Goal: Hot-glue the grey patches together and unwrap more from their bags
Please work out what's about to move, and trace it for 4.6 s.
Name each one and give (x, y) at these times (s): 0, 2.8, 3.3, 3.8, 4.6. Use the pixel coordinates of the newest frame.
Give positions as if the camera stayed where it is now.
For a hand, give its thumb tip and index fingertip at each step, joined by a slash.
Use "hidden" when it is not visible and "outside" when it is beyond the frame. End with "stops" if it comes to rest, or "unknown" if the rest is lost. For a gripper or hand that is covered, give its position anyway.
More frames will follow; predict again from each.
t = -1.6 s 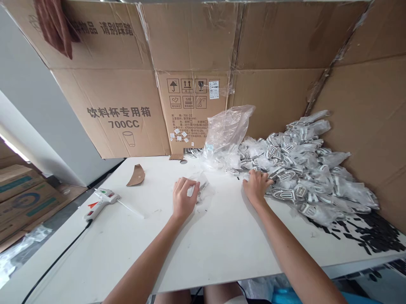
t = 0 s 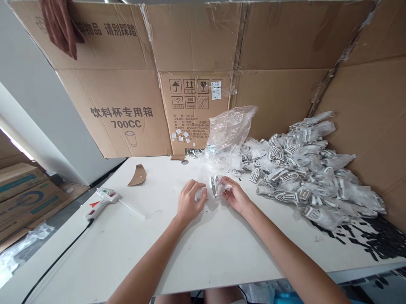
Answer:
grey patch in clear wrapper: (216, 187) (200, 196) (200, 196) (200, 196) hidden
grey patch in clear wrapper: hidden (253, 175) (252, 173) (251, 174) (199, 184)
left hand: (204, 189)/(206, 188) (177, 180)/(181, 180) (186, 178)/(189, 179) (189, 181)/(190, 177) (202, 194)/(206, 185)

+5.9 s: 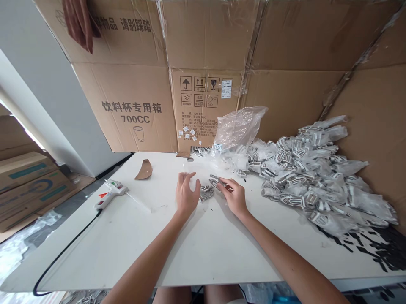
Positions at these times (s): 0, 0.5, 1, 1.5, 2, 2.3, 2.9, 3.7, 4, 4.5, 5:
grey patch in clear wrapper: (214, 182) (213, 192) (217, 191) (218, 189) (215, 190) (213, 192) (216, 203) stops
grey patch in clear wrapper: hidden hidden hidden hidden hidden hidden (241, 175) (230, 186) (222, 182) (222, 185) (213, 181)
left hand: (198, 180)/(197, 174) (192, 178)/(192, 173) (194, 178)/(193, 173) (199, 180)/(200, 175) (206, 186)/(213, 185) (217, 194)/(217, 188) (197, 176)/(197, 178) (188, 178)/(193, 179) (194, 180)/(202, 179) (217, 197)/(215, 192) (212, 184)/(210, 189)
right hand: (219, 183)/(218, 180) (216, 186)/(213, 189) (223, 183)/(220, 185) (224, 182)/(219, 184) (224, 186)/(214, 186) (221, 187)/(214, 186) (235, 180)/(236, 183) (236, 176)/(232, 170) (231, 182)/(230, 169) (219, 191)/(232, 173) (222, 187)/(224, 170)

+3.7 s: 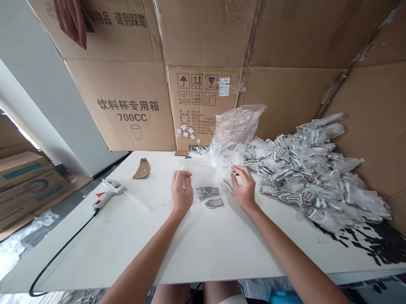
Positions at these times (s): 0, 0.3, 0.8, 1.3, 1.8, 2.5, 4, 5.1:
grey patch in clear wrapper: (228, 184) (220, 180) (219, 183) (211, 179) (207, 184) (209, 190) (214, 195) (214, 196)
left hand: (186, 177)/(191, 178) (192, 179)/(200, 177) (215, 195)/(213, 191) (210, 182)/(208, 187) (211, 185)/(206, 194) (199, 178)/(200, 176) (210, 185)/(212, 187) (211, 188)/(212, 183)
right hand: (234, 174)/(230, 168) (229, 180)/(228, 168) (217, 189)/(230, 171) (220, 185)/(222, 168) (216, 189)/(215, 172) (216, 186)/(214, 185) (214, 185)/(215, 190) (222, 181)/(222, 183)

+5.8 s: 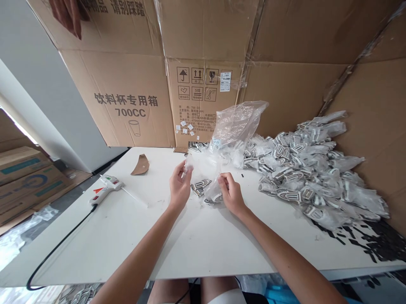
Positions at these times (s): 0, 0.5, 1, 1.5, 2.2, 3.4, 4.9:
grey patch in clear wrapper: (213, 195) (214, 192) (214, 192) (213, 191) (215, 190) (213, 204) (213, 204)
left hand: (192, 168)/(188, 161) (211, 183)/(211, 186) (211, 186)/(212, 186) (218, 194)/(221, 191) (210, 180)/(208, 186) (185, 167)/(184, 170) (199, 179)/(206, 183)
right hand: (220, 179)/(219, 183) (220, 179)/(220, 181) (220, 180)/(218, 179) (224, 180)/(219, 174) (241, 169)/(238, 171) (245, 171)/(250, 169) (222, 187)/(221, 186)

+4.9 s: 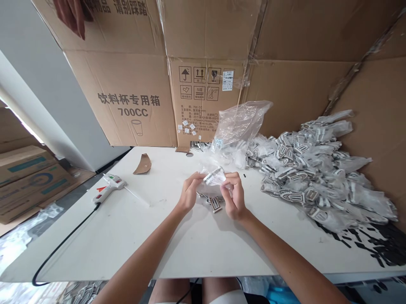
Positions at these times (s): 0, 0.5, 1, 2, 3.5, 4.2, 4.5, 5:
grey patch in clear wrapper: (214, 177) (206, 184) (206, 186) (219, 186) (213, 188) stops
left hand: (201, 179)/(208, 183) (206, 175)/(206, 180) (205, 174)/(206, 178) (216, 185)/(217, 190) (207, 176)/(210, 182) (210, 182)/(212, 188) (210, 184)/(204, 173) (210, 178)/(203, 175)
right hand: (224, 187)/(223, 186) (218, 187)/(219, 188) (209, 188)/(213, 179) (229, 180)/(228, 179) (216, 183)/(220, 187) stops

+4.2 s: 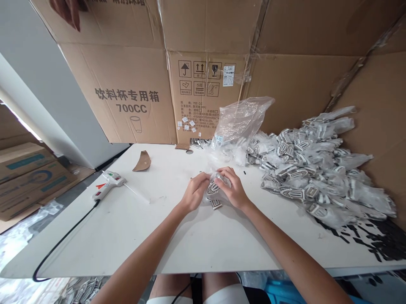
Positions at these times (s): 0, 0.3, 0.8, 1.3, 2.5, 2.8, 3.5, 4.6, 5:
grey patch in clear wrapper: (213, 187) (213, 187) (213, 188) (213, 187) (211, 177) (206, 174) (201, 169) (209, 178) (208, 180)
grey patch in clear wrapper: hidden hidden hidden hidden hidden hidden (254, 160) (230, 177) (226, 178)
left hand: (210, 179)/(212, 185) (210, 181)/(204, 170) (210, 175)/(203, 172) (212, 175)/(210, 176) (206, 174)/(205, 176) (200, 168)/(199, 172) (199, 167)/(194, 170) (208, 180)/(215, 180) (219, 184)/(215, 179)
right hand: (216, 179)/(217, 183) (215, 180)/(219, 184) (216, 179)/(219, 184) (217, 178)/(219, 183) (264, 177)/(259, 174) (262, 177)/(256, 174) (254, 166)/(246, 166) (241, 163)/(243, 165) (236, 164)/(235, 164)

